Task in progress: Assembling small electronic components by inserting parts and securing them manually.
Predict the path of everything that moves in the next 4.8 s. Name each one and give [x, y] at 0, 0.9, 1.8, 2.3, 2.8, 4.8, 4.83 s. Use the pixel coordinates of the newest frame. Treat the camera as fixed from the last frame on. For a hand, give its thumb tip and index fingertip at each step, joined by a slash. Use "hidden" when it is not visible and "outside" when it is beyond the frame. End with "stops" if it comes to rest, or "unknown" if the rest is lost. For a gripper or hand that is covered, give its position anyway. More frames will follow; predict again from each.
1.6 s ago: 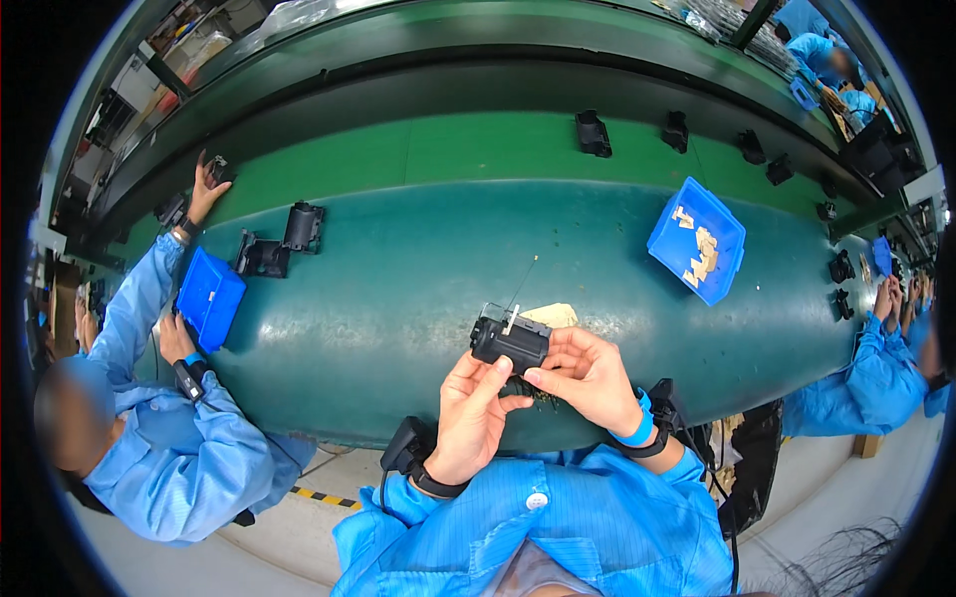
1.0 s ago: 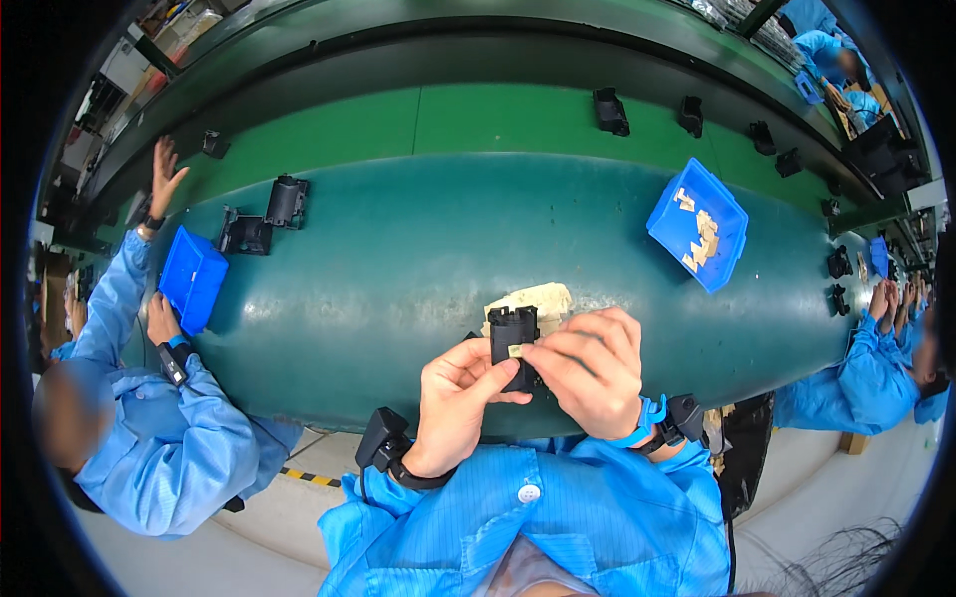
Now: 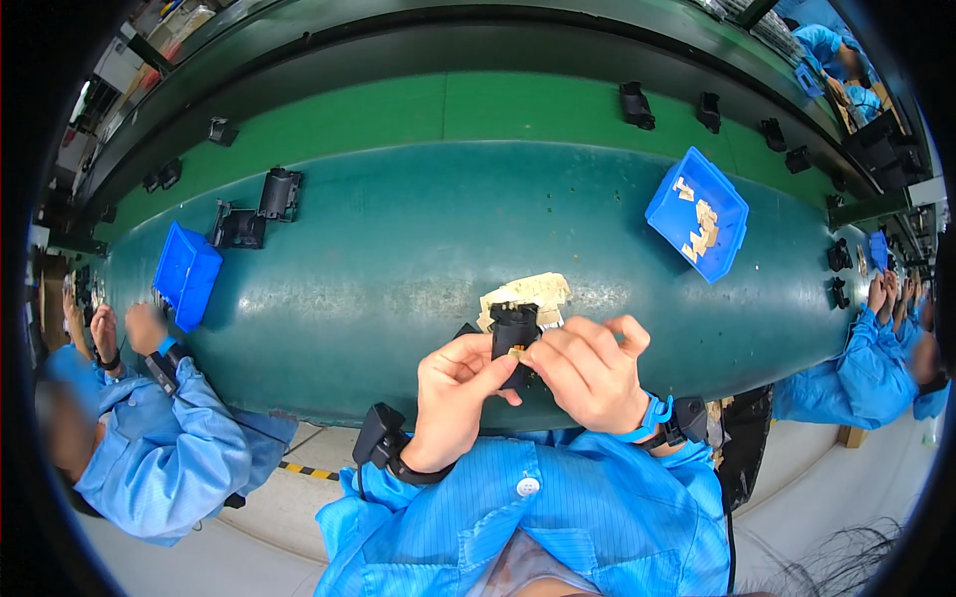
black plastic housing: [514, 340] [511, 347] [522, 325] [534, 331] [532, 334] [548, 349] [548, 349]
beige backing paper piece: [520, 352] [722, 222] hidden hidden hidden hidden hidden
left hand: [509, 358]/[512, 342] [479, 350]/[490, 344] [506, 352]/[478, 322] [503, 356]/[503, 346] [509, 364]/[498, 324] [526, 379]/[529, 354] [524, 379]/[528, 355]
right hand: [537, 357]/[539, 348] [723, 264]/[727, 243] [521, 363]/[545, 293] [548, 360]/[550, 282] [548, 360]/[539, 288] [542, 369]/[544, 325] [542, 370]/[545, 326]

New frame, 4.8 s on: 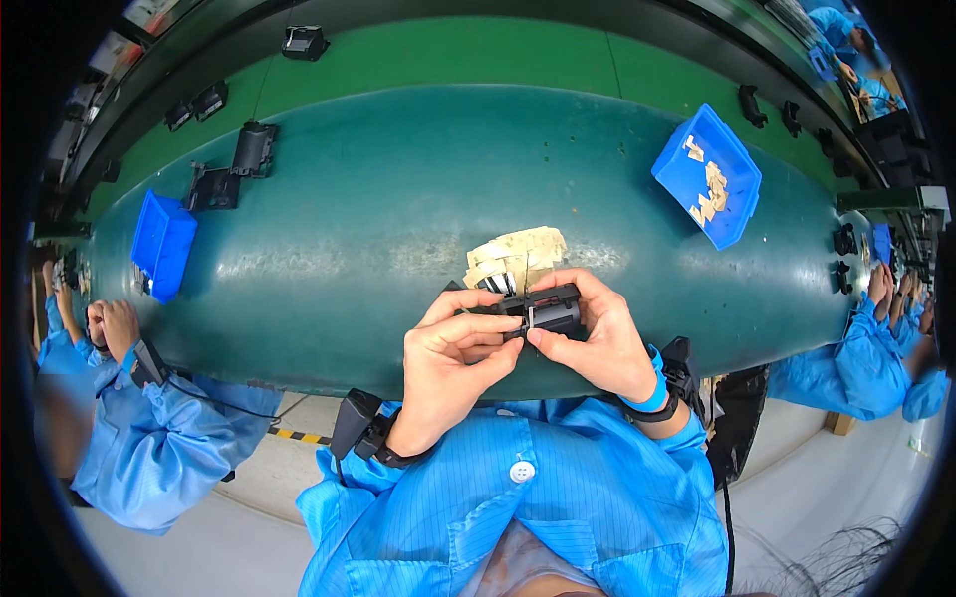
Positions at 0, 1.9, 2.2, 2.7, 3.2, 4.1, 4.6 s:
black plastic housing: [541, 312] [556, 327] [557, 320] [560, 308] [509, 43] [696, 69] [696, 69]
black plastic housing: [211, 101] [211, 101] [211, 101] [211, 101] [211, 101] [400, 150] [422, 203]
left hand: [513, 345]/[518, 318] [512, 315]/[514, 299] [516, 333]/[507, 292] [507, 336]/[500, 283] [369, 165]/[362, 130] [378, 138]/[394, 133] [421, 241]/[423, 224]
right hand: [533, 335]/[537, 286] [568, 309]/[548, 274] [566, 296]/[544, 267] [536, 332]/[561, 243] [528, 88]/[532, 34] [525, 214]/[528, 208] [494, 284]/[493, 271]

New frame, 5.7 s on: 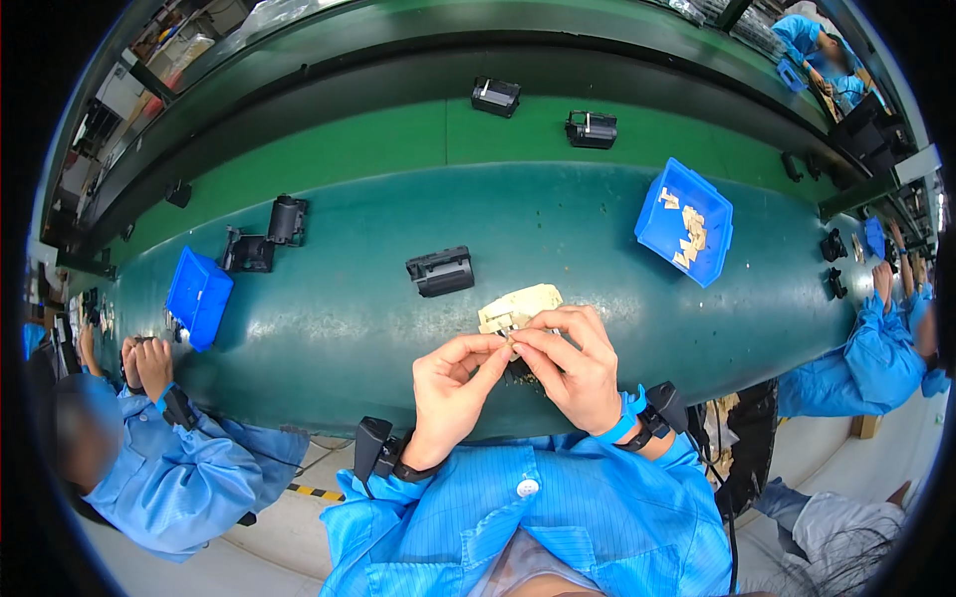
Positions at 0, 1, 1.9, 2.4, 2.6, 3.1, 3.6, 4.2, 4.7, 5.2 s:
black plastic housing: [441, 272] [441, 272] [476, 325] [486, 331] [489, 331] [489, 331] [489, 332] [490, 332] [498, 336] [501, 338]
left hand: [505, 352]/[505, 338] [502, 389]/[506, 377] [479, 359]/[465, 313] [496, 370]/[472, 313] [500, 372]/[475, 313] [504, 372]/[477, 315] [504, 368]/[478, 317] [499, 365]/[480, 318] [510, 368]/[492, 321] [510, 370]/[496, 325]
right hand: [522, 349]/[525, 335] [517, 358]/[523, 353] [515, 365]/[515, 365] [516, 365]/[517, 360] [518, 364]/[519, 360] [518, 363]/[521, 359] [519, 364]/[521, 363] [528, 349]/[543, 323] [528, 339]/[535, 332] [529, 337]/[535, 332]

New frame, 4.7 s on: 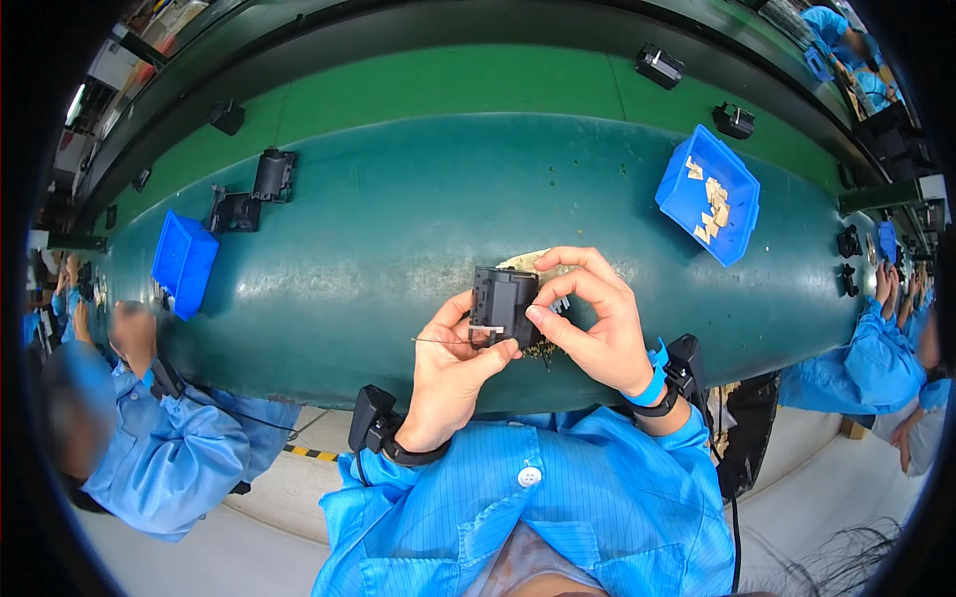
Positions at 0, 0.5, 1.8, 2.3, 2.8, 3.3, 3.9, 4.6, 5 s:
black plastic housing: [503, 306] [507, 307] [506, 309] [516, 319] [511, 291] [512, 313] [511, 310] [521, 325] [530, 327]
flex antenna strip with thin wire: [523, 328] [526, 328] [525, 331] [528, 340] [500, 299] [524, 303] [519, 326] [522, 336] [537, 332]
beige backing paper piece: hidden hidden hidden hidden hidden hidden [520, 328] [528, 339] [654, 310]
left hand: [515, 343]/[497, 288] [515, 344]/[501, 292] [516, 346]/[502, 296] [519, 360]/[510, 305] [493, 338]/[498, 285] [505, 321]/[509, 294] [510, 334]/[511, 303] [505, 328]/[517, 307] [516, 326]/[524, 313]
right hand: [537, 311]/[546, 304] [537, 309]/[545, 304] [534, 312]/[541, 310] [525, 313]/[540, 252] [537, 314]/[515, 281] [538, 311]/[541, 286] [547, 336]/[551, 320] [547, 346]/[541, 333] [666, 291]/[672, 285]

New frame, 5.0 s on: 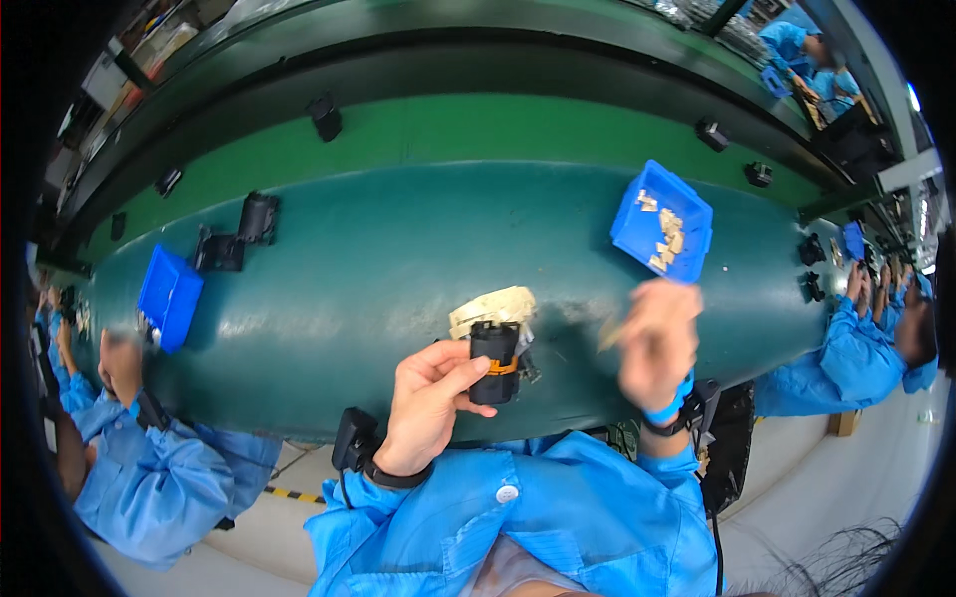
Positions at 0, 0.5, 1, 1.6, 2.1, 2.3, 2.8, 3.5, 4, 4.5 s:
black plastic housing: [494, 361] [497, 336] [486, 341] [505, 359] [506, 362] [510, 361] [512, 366] [513, 375] [519, 377] [517, 368]
flex antenna strip with thin wire: [502, 366] [497, 346] [479, 354] [491, 368] [493, 372] [495, 372] [488, 379] [493, 389] [500, 385] [510, 378]
left hand: [481, 361]/[489, 348] [463, 356]/[469, 353] [474, 369]/[451, 336] [470, 378]/[466, 355] [479, 382]/[472, 349] [482, 379]/[476, 352] [486, 380]/[474, 362] [492, 386]/[476, 378] [496, 388]/[487, 376] [499, 400]/[494, 374]
right hand: [620, 319]/[624, 313] [501, 392]/[497, 319] [489, 386]/[496, 313] [513, 396]/[504, 328] [516, 394]/[504, 336] [517, 394]/[505, 335] [521, 397]/[505, 341] [523, 406]/[505, 351] [529, 408]/[510, 348] [516, 389]/[508, 337]

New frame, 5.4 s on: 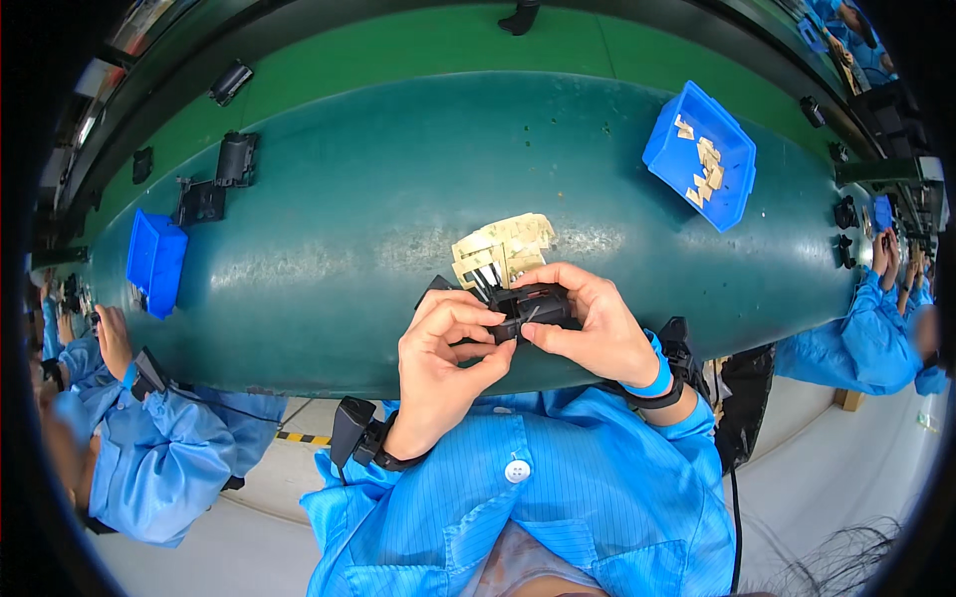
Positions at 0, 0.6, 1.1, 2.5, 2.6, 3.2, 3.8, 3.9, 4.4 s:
black plastic housing: [530, 310] [531, 310] [530, 312] [535, 307] [534, 306] [520, 284] [502, 274] [496, 278] [493, 288]
flex antenna strip with thin wire: [524, 318] [524, 313] [518, 313] [520, 301] [521, 298] [507, 267] [486, 254] [476, 257] [479, 274]
left hand: [510, 349]/[499, 318] [503, 346]/[497, 318] [503, 343]/[495, 318] [495, 312]/[491, 299] [493, 310]/[490, 300] [485, 295]/[479, 264] [468, 309]/[455, 257] [461, 311]/[447, 261] [462, 317]/[448, 280]
right hand: [529, 331]/[518, 287] [527, 330]/[519, 289] [526, 331]/[517, 290] [546, 302]/[522, 250] [546, 301]/[522, 250] [530, 263]/[510, 228] [492, 293]/[499, 218] [496, 299]/[487, 227] [514, 330]/[487, 235]

